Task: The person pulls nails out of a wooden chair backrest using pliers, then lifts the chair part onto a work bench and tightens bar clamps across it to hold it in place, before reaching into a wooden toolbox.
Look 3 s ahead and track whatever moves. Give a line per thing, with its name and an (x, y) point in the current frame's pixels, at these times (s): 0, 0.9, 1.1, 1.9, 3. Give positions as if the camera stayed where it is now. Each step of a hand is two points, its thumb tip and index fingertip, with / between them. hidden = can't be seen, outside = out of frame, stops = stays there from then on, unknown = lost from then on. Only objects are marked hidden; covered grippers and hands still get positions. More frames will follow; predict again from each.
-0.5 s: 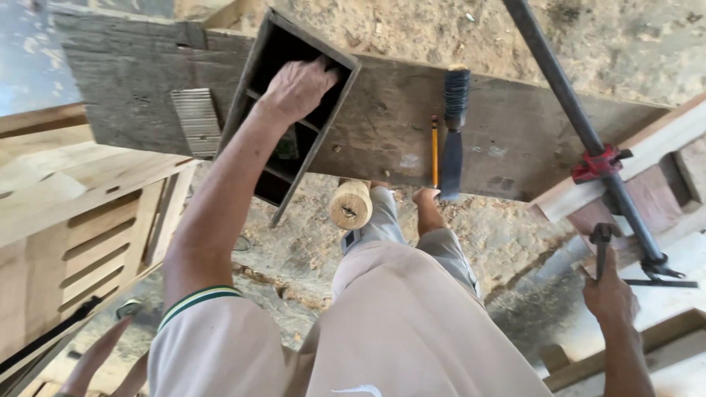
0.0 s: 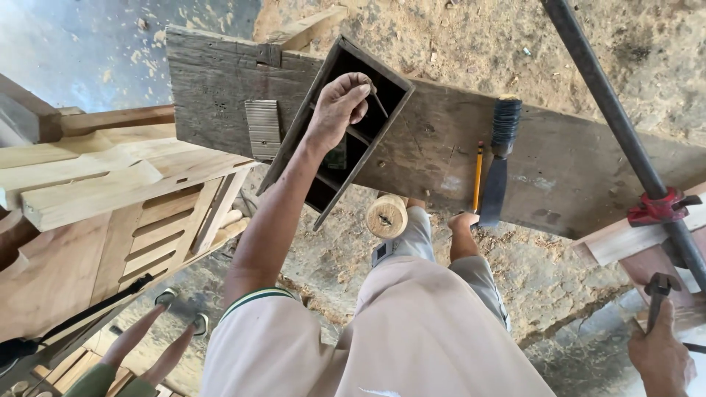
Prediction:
wide chisel with dark wrapped handle: (499, 161) (499, 161) (499, 161) (445, 114) (427, 127)
left hand: (366, 86)/(370, 89) (387, 85)/(385, 71) (470, 131)/(474, 122) (431, 151)/(417, 125) (353, 100)/(354, 94)

